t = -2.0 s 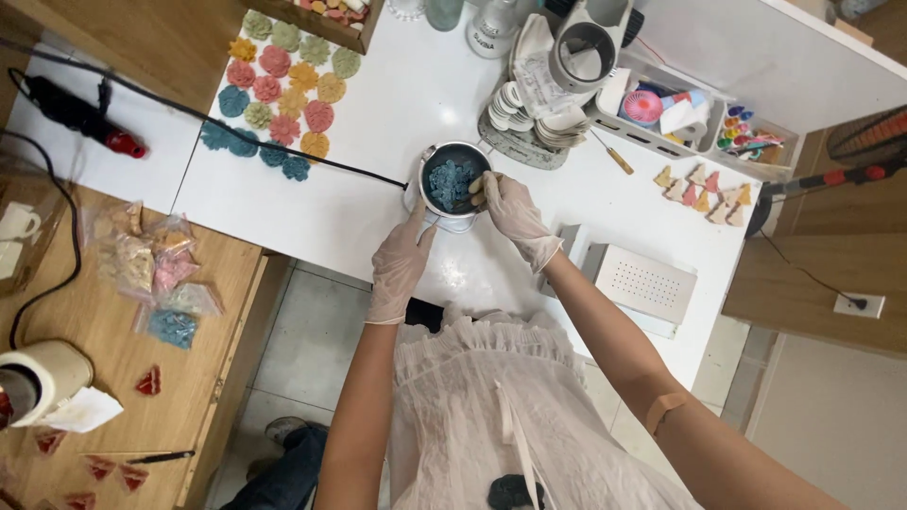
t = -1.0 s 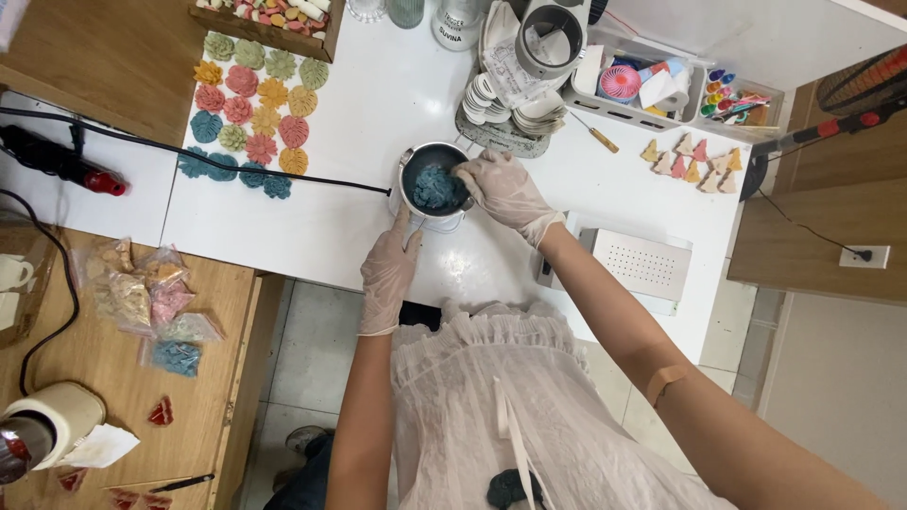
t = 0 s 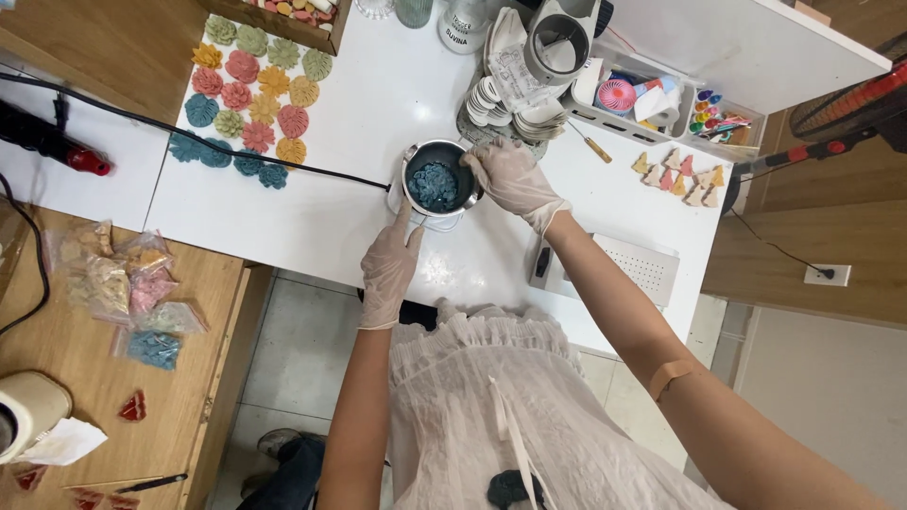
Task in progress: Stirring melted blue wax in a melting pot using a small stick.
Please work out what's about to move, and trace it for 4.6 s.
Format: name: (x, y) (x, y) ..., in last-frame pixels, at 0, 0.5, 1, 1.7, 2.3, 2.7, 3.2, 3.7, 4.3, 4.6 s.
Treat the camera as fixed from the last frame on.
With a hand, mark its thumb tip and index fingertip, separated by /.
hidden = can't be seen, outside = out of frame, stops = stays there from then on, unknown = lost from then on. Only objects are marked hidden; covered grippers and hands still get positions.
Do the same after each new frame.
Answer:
small wooden stirring stick: (469, 164) (467, 170) (471, 179) (462, 167) (463, 182) (465, 183) (475, 166) (442, 181) (454, 167) (454, 182)
right hand: (469, 161)/(469, 167) (463, 166)/(470, 173) (469, 166)/(472, 182) (467, 161)/(470, 176) (463, 169)/(466, 191) (466, 168)/(468, 191) (476, 151)/(477, 172) (439, 169)/(442, 185) (452, 159)/(455, 170) (452, 179)/(453, 188)

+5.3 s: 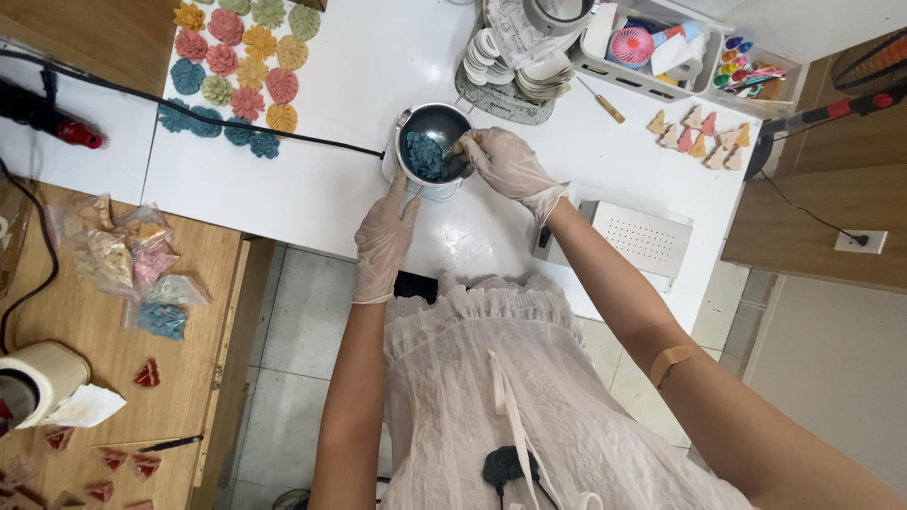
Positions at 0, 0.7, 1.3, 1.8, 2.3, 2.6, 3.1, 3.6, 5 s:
small wooden stirring stick: (458, 147) (461, 144) (449, 142) (441, 127) (444, 117) (440, 116) (439, 125) (451, 120) (459, 135)
right hand: (464, 138)/(463, 150) (460, 145)/(458, 149) (451, 138)/(450, 142) (439, 133)/(441, 129) (442, 113)/(452, 128) (436, 118)/(452, 127) (435, 126)/(443, 127) (446, 128)/(455, 128) (457, 133)/(461, 139)

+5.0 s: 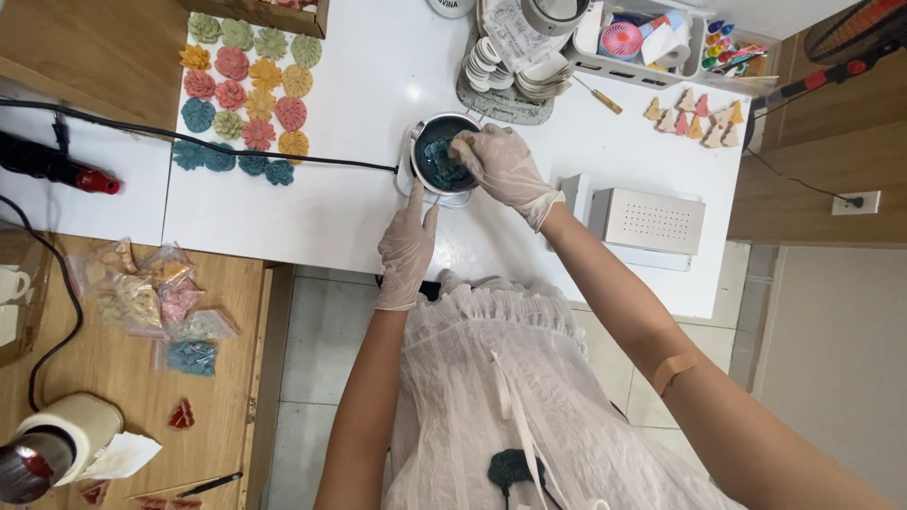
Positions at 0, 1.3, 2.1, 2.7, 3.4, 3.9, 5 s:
left hand: (435, 211)/(416, 179) (436, 212)/(416, 183) (435, 212)/(415, 200) stops
right hand: (454, 149)/(459, 154) (457, 136)/(462, 145) (462, 145)/(472, 150) (452, 136)/(461, 140) (456, 140)/(461, 148) (468, 141)/(472, 146) (468, 132)/(472, 147)

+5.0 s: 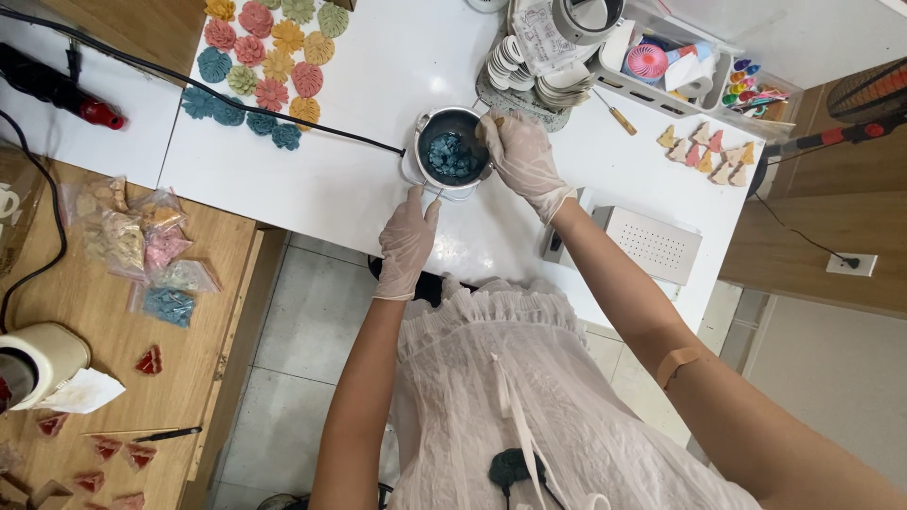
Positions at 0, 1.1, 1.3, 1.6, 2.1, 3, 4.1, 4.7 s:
small wooden stirring stick: (483, 132) (467, 121) (459, 134) (455, 135) (462, 125) (463, 134) (466, 140) (456, 151)
right hand: (481, 122)/(482, 139) (467, 115)/(469, 130) (459, 126)/(463, 140) (457, 133)/(463, 140) (462, 122)/(462, 133) (464, 131)/(466, 136) (469, 136)/(465, 142) (458, 148)/(458, 147)

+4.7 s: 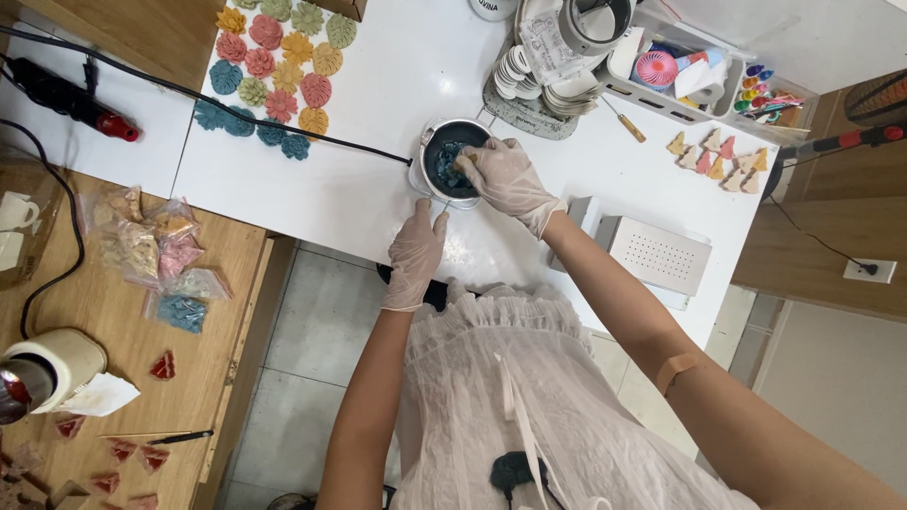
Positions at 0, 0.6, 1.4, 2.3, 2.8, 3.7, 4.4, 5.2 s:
small wooden stirring stick: (462, 162) (459, 155) (461, 149) (460, 138) (466, 136) (477, 147) (489, 147) (477, 157)
right hand: (464, 159)/(464, 158) (458, 155)/(456, 156) (463, 153)/(465, 151) (463, 140)/(464, 140) (470, 139)/(468, 142) (478, 143)/(476, 151) (492, 136)/(489, 151) (479, 155)/(476, 160)

